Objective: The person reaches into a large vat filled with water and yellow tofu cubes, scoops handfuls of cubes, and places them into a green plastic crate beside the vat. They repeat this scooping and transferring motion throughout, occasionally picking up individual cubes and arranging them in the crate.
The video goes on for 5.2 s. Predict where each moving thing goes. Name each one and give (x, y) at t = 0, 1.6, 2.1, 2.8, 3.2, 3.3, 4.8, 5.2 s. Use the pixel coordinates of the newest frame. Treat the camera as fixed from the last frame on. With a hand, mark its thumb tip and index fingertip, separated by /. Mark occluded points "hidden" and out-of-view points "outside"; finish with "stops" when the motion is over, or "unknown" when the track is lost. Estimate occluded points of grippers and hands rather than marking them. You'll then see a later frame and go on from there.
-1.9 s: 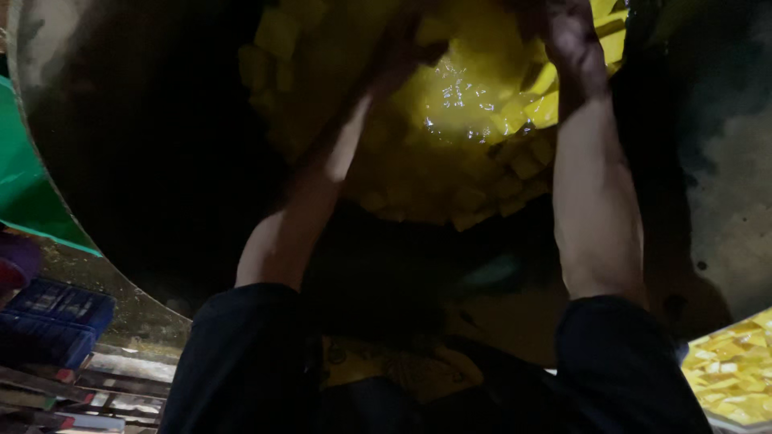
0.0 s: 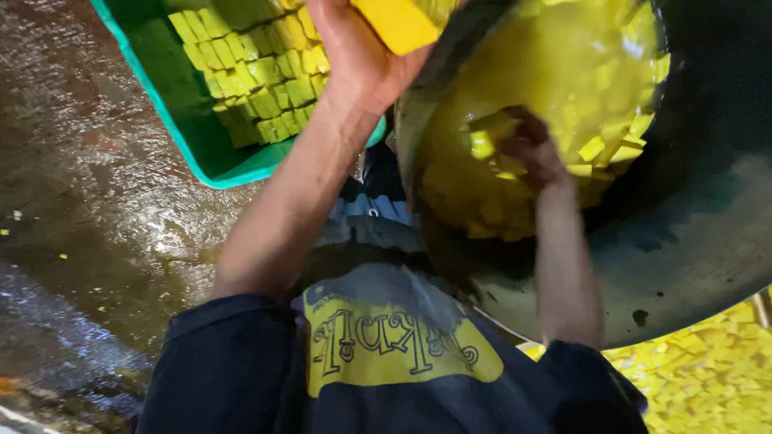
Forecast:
left hand: outside outside (574, 186)/(585, 181) (446, 180)/(451, 173) (485, 162)/(491, 152) (485, 157)/(492, 147) unknown
right hand: (503, 139)/(497, 111) (287, 42)/outside (498, 187)/(514, 174) (479, 204)/(491, 186) unknown

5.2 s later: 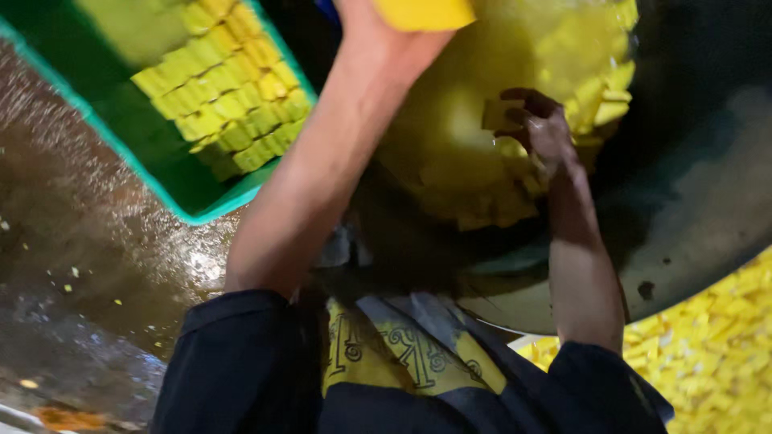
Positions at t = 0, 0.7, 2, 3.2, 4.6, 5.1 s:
right hand: (503, 111)/(502, 90) (228, 127)/(215, 71) (533, 165)/(549, 139) (528, 87)/(532, 87) (495, 157)/(508, 126) (487, 166)/(490, 147)

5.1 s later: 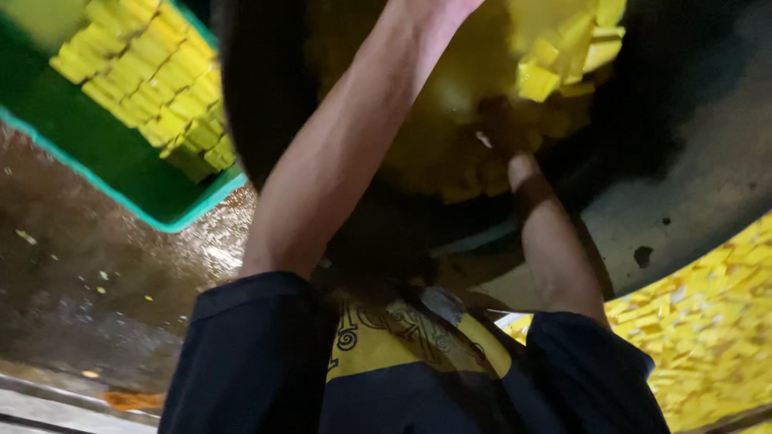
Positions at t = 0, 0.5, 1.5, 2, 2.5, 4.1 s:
right hand: (472, 123)/(473, 101) (326, 110)/(325, 80) unknown

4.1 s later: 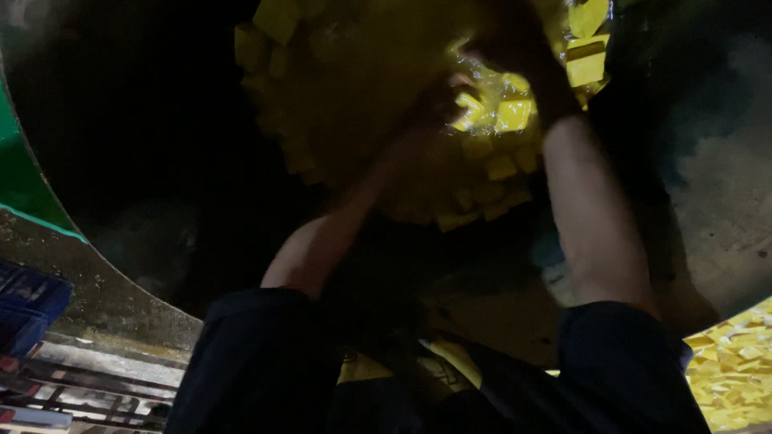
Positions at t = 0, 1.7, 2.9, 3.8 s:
stack of yellow tofu cubes: (467, 111) (106, 138) (142, 142) hidden
left hand: (466, 82)/(474, 67) (33, 128)/(31, 101) (107, 150)/(122, 133) (445, 173)/(450, 169)
right hand: (454, 48)/(468, 25) (381, 120)/(375, 90) (97, 124)/(88, 102) (421, 189)/(430, 164)

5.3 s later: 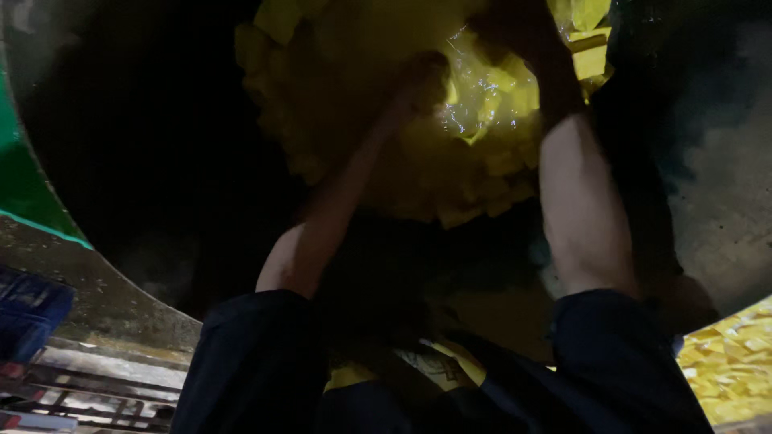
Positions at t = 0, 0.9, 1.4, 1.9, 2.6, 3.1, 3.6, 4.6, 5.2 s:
stack of yellow tofu cubes: (444, 90) (406, 53) (318, 79) (200, 114) (159, 174) (77, 55) hidden hidden hidden
left hand: (437, 54)/(445, 50) (384, 28)/(402, 9) unknown
right hand: (459, 14)/(467, 12) (483, 56)/(484, 28) (379, 115)/(382, 85) (357, 158)/(353, 113) (129, 204)/(89, 144) unknown

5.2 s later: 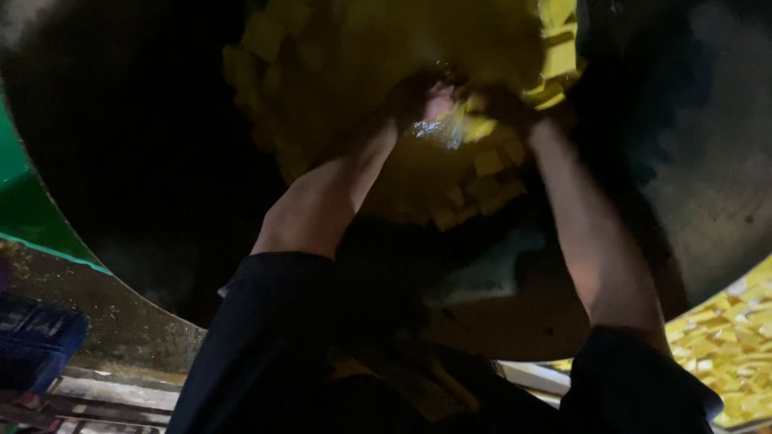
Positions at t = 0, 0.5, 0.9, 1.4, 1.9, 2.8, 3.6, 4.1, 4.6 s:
stack of yellow tofu cubes: hidden hidden (426, 66) (381, 63) (361, 27) (157, 135) (95, 138) hidden hidden
left hand: (462, 105)/(467, 95) (438, 77)/(447, 53) (417, 36)/(434, 20) (391, 51)/(371, 25) outside (108, 135)/(117, 112) (78, 151)/(111, 113) (201, 173)/(185, 165) (307, 182)/(297, 139)
right hand: (447, 100)/(459, 113) outside (430, 75)/(441, 48) unknown

